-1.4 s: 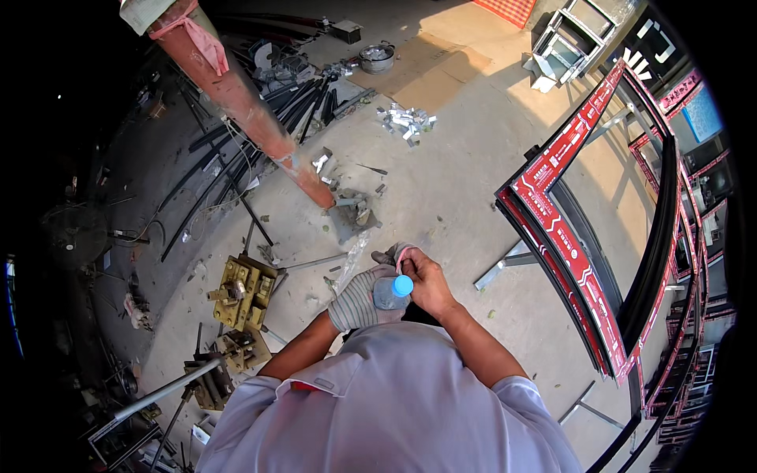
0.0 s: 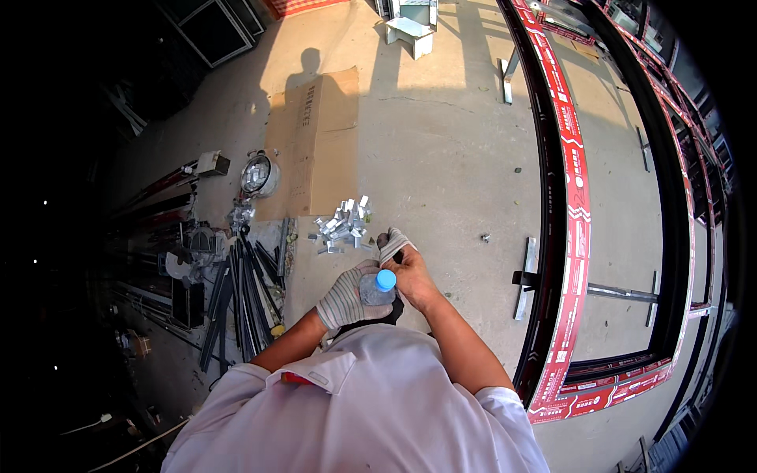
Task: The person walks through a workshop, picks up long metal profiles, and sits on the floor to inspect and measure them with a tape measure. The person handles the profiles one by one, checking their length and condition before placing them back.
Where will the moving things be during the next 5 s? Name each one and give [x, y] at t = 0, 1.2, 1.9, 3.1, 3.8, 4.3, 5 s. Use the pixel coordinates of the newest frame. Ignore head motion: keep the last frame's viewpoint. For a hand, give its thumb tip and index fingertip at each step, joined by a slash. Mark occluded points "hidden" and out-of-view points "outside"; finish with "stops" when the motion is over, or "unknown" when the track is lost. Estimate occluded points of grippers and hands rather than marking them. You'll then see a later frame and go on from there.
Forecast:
plastic water bottle with blue cap: [377, 289] [313, 66] [252, 25] [190, 73] [162, 126] [155, 139] [155, 172]
left hand: [389, 312]/[389, 282] [321, 65]/[316, 64] [253, 24]/[252, 24] [198, 71]/[193, 75] [169, 132]/[169, 138] [171, 144]/[176, 148] [164, 174]/[170, 178]
right hand: [381, 262]/[385, 237] [292, 56]/[289, 66] [247, 28]/[242, 41] [187, 69]/[186, 70] [163, 124]/[162, 126] [155, 139]/[154, 140] [153, 167]/[153, 166]

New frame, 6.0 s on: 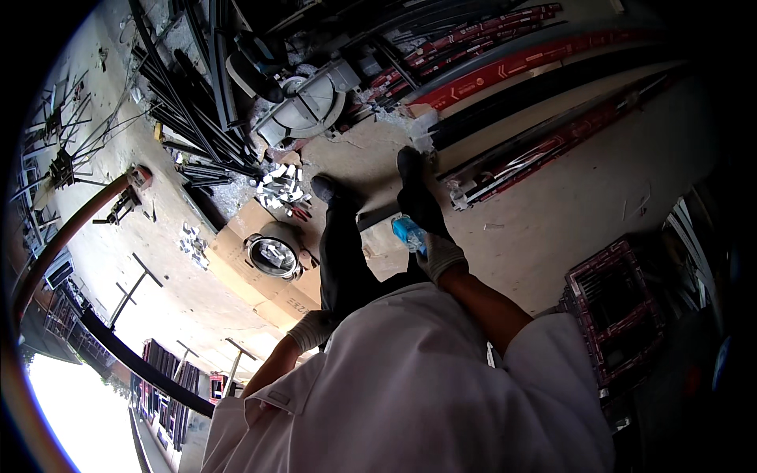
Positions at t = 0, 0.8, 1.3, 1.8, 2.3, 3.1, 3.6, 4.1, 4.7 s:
plastic water bottle with blue cap: [409, 233] [402, 245] [420, 194] [443, 173] hidden hidden hidden hidden hidden
left hand: [343, 321]/[337, 324] [323, 331]/[322, 327] [313, 289]/[310, 287] [323, 202]/[322, 207] [330, 167]/[330, 168] [346, 185]/[342, 177] [353, 189]/[349, 181] [348, 178]/[347, 174] [349, 185]/[345, 183]
right hand: [419, 253]/[429, 242] [408, 261]/[423, 253] [424, 212]/[440, 203] [445, 182]/[458, 176] [436, 197]/[445, 199] [456, 172]/[452, 171] [352, 152]/[359, 137] [349, 166]/[345, 146] [330, 167]/[332, 151]

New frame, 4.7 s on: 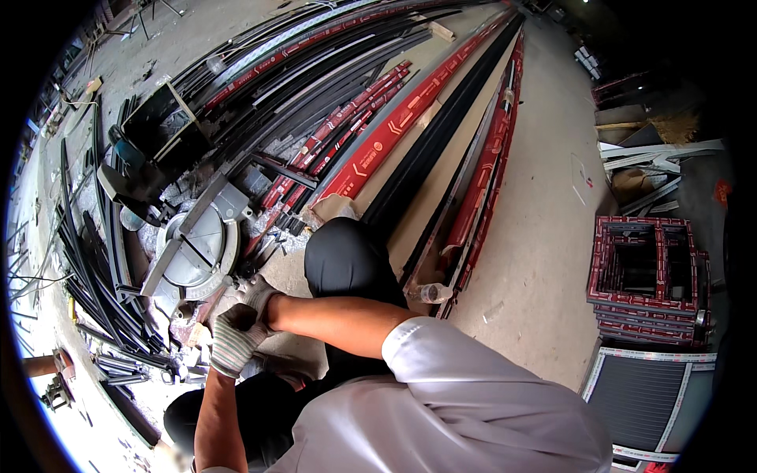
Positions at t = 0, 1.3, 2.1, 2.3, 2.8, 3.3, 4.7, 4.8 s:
taped bundle of long red and white metal profiles: [491, 195] [491, 195] [491, 195] [491, 195] [491, 195] [491, 195] [399, 120] [372, 135]
left hand: [266, 324]/[258, 321] [254, 312]/[246, 313] [253, 325]/[250, 322] [231, 320]/[231, 322] [201, 311]/[204, 316] [221, 322]/[220, 327] [250, 306]/[212, 266] [252, 305]/[201, 255]
right hand: [243, 321]/[240, 298] [199, 245]/[208, 251] [232, 182]/[236, 191] [403, 162]/[406, 155] [443, 304]/[449, 313] [437, 310]/[439, 315] [295, 161]/[288, 191] [252, 192]/[252, 221]

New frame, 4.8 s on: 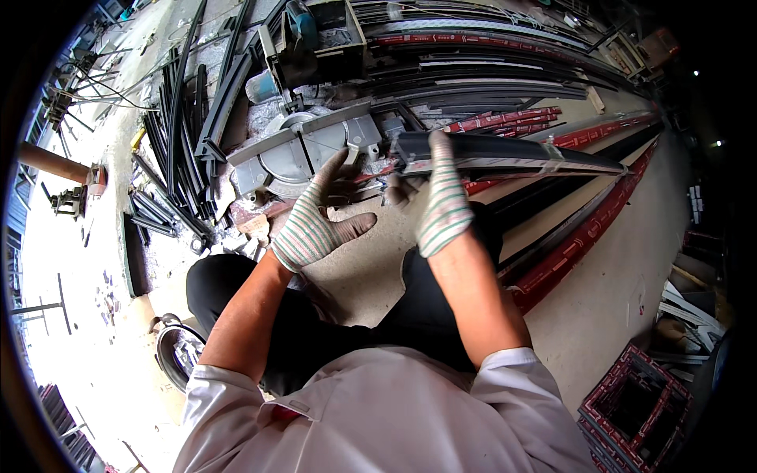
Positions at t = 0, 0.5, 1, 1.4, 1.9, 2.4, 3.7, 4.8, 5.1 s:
taped bundle of long red and white metal profiles: [520, 154] [465, 173] [439, 162] [396, 157] [344, 153] [398, 161] [323, 176] [290, 170] [296, 166]
left hand: [375, 224]/[346, 153] [345, 192]/[332, 168] [301, 153]/[308, 158] [198, 160]/[213, 160] [153, 204]/[185, 190] [197, 184]/[219, 166] [111, 246]/[122, 227] [111, 239]/[117, 229] [104, 240]/[108, 241]
right hand: [440, 133]/[411, 156] [351, 159]/[344, 173] [463, 176]/[430, 186] [503, 150]/[480, 142] [494, 137]/[473, 131] [330, 156]/[316, 161] [447, 136]/[424, 132] [356, 217]/[363, 221] [373, 177]/[378, 180]

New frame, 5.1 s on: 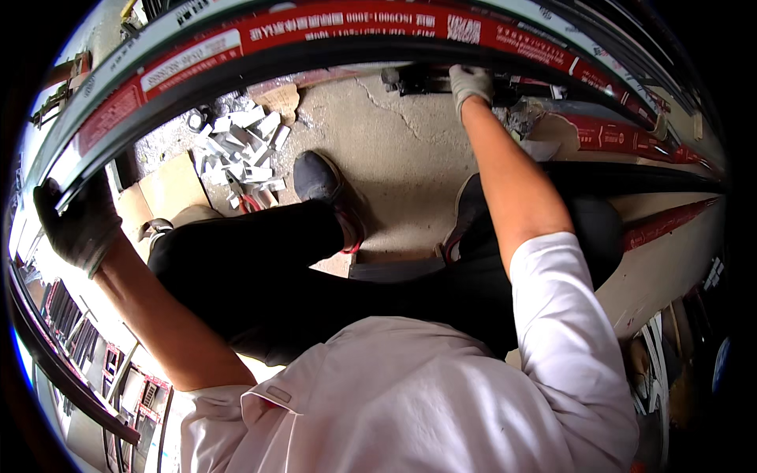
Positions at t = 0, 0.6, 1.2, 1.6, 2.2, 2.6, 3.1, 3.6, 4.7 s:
taped bundle of long red and white metal profiles: [355, 24] [351, 35] [388, 48] [415, 58] [413, 64] [406, 66] [273, 20] [77, 133] [40, 189]
dark-handled knife: hidden hidden hidden hidden hidden hidden [458, 109] [383, 142] hidden
left hand: [47, 186]/[54, 181] [54, 179]/[54, 172] [52, 189]/[57, 177] [53, 185]/[56, 171] [52, 181]/[67, 147] [46, 183]/[67, 137] [29, 197]/[48, 137] [37, 232]/[41, 162] [40, 248]/[30, 171]
right hand: [456, 65]/[459, 70] [436, 53]/[453, 43] [442, 59]/[458, 48] [440, 63]/[458, 54] [439, 78]/[460, 72] [444, 81]/[461, 73] [446, 129]/[454, 128] [382, 190]/[405, 170] unknown

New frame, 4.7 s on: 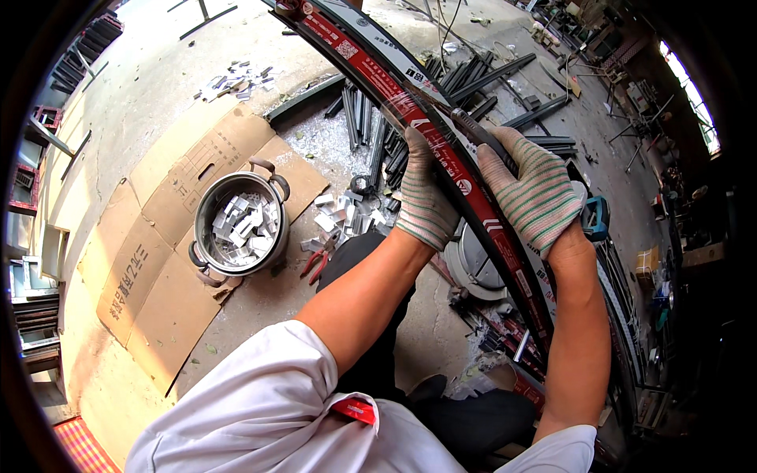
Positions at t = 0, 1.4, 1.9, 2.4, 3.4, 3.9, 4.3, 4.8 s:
taped bundle of long red and white metal profiles: [485, 189] [501, 236] [508, 282] [500, 284] [482, 285] [534, 333] [535, 326] [521, 251]
dark-handled knife: [464, 123] [553, 275] [574, 372] [581, 394] [560, 415] [544, 396] [556, 396] [566, 387]
left hand: [404, 132]/[459, 126] [449, 138]/[457, 138] [428, 128]/[435, 127] [413, 116]/[420, 118] [399, 99]/[397, 95] [393, 98]/[392, 104] [364, 97]/[372, 94] [433, 139]/[454, 139]
right hand: [485, 148]/[490, 137] [557, 296]/[560, 287] [573, 381]/[580, 371] [574, 411]/[577, 409] [554, 405]/[549, 407] [558, 391]/[553, 384] [573, 394]/[567, 384] [585, 382]/[574, 380]

